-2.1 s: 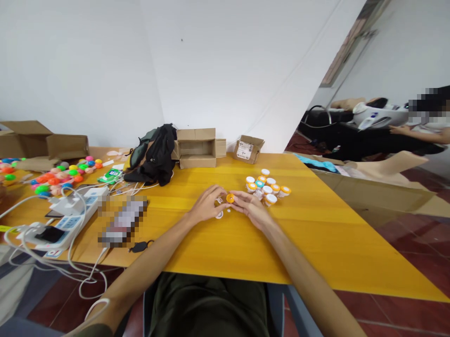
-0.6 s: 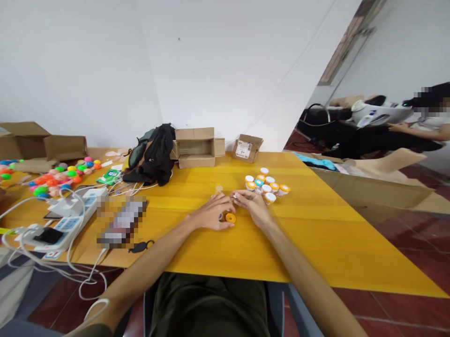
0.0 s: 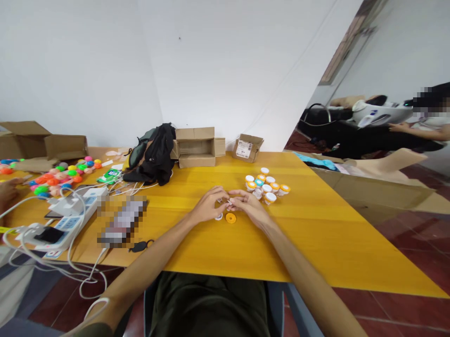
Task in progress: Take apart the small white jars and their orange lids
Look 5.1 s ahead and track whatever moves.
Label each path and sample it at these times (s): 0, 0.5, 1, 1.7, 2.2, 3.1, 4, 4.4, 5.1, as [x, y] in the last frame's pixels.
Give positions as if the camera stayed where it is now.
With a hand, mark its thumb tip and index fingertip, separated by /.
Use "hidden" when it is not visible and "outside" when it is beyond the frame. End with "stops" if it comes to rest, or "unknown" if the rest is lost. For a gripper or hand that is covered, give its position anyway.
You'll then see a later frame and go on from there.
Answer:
small white plastic parts: [229, 203] [227, 203] [228, 203] [227, 206] [227, 208] [181, 182] stops
left hand: [228, 202]/[230, 206] [227, 203]/[226, 206] [226, 202]/[225, 205] [224, 206]/[224, 209] [224, 206]/[225, 210] [225, 197]/[229, 193] [221, 195]/[227, 197] [206, 185]/[211, 186] [199, 181]/[205, 182]
right hand: [229, 201]/[227, 196] [228, 202]/[227, 200] [228, 202]/[227, 199] [229, 201]/[229, 201] [228, 203]/[226, 206] [239, 187]/[237, 196] [237, 189]/[233, 195] [237, 190]/[233, 194] [244, 190]/[242, 186]

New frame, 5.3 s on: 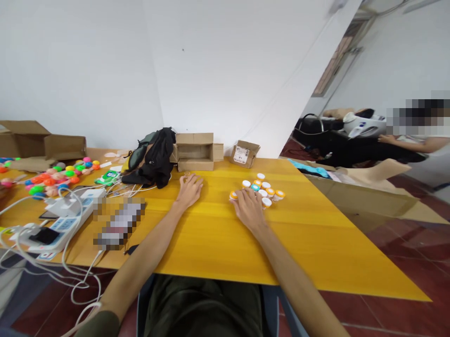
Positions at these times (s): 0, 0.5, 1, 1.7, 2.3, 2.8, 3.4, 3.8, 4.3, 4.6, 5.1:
white jar base: [233, 198] [230, 200] [229, 200] [224, 202] [224, 202] [224, 203] stops
orange lid: [233, 195] [230, 197] [229, 197] [222, 200] [220, 202] [221, 203] [221, 203] [219, 204] [219, 204] [218, 204] hidden
left hand: [200, 186]/[205, 184] [196, 196]/[195, 196] [197, 193]/[196, 194] [223, 202]/[223, 202] [226, 208]/[222, 202] [227, 211]/[222, 203] [226, 208]/[222, 203] [225, 211]/[223, 207] stops
right hand: [232, 199]/[231, 198] [229, 201]/[227, 199] [227, 203]/[225, 196] [223, 207]/[224, 194] [222, 203]/[223, 201] [221, 204]/[222, 204] [222, 201]/[223, 204] [221, 204]/[221, 207] [222, 204]/[221, 199] [224, 203]/[224, 205] [222, 204]/[221, 204]

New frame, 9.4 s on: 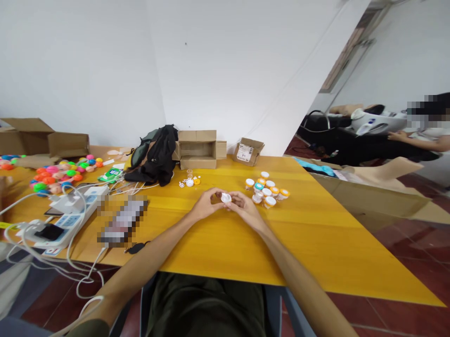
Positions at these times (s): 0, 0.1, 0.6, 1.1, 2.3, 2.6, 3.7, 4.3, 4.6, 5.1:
left hand: [228, 204]/[227, 196] [229, 205]/[227, 196] [223, 204]/[226, 205] [225, 203]/[227, 207] [228, 204]/[228, 207] [228, 204]/[228, 207] [222, 199]/[225, 199] stops

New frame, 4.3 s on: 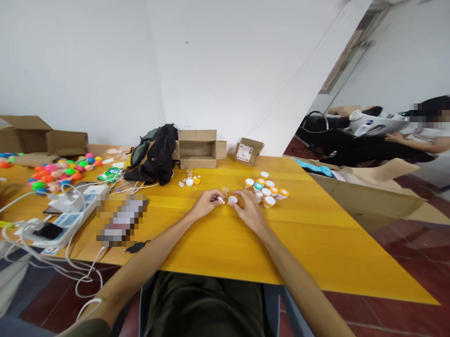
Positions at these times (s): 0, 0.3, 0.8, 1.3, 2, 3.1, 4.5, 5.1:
left hand: [226, 204]/[223, 201] [227, 202]/[224, 198] [229, 203]/[226, 199] [229, 203]/[226, 198] [230, 204]/[228, 198] [231, 205]/[230, 201] [229, 200]/[229, 200] [231, 206]/[232, 201]
right hand: [230, 201]/[230, 197] [225, 203]/[224, 204] [227, 199]/[226, 199] [227, 199]/[226, 201] [229, 198]/[231, 210] [231, 197]/[232, 208] [226, 198]/[227, 207] [228, 198]/[230, 209]

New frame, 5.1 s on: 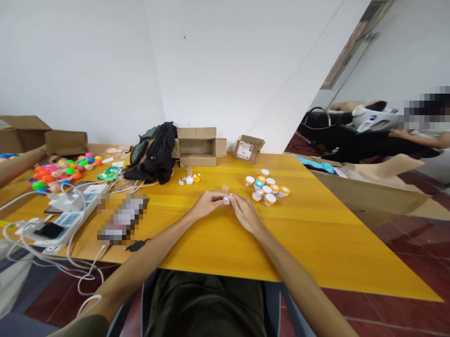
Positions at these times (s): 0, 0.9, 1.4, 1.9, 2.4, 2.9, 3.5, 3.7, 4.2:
left hand: [231, 204]/[232, 199] [224, 196]/[227, 197] [218, 198]/[226, 200] [222, 202]/[225, 200] [227, 205]/[229, 196] [228, 203]/[227, 198] [228, 203]/[227, 197] stops
right hand: [228, 196]/[230, 207] [228, 195]/[229, 210] [221, 210]/[221, 211] [231, 200]/[228, 197] [226, 197]/[227, 195] stops

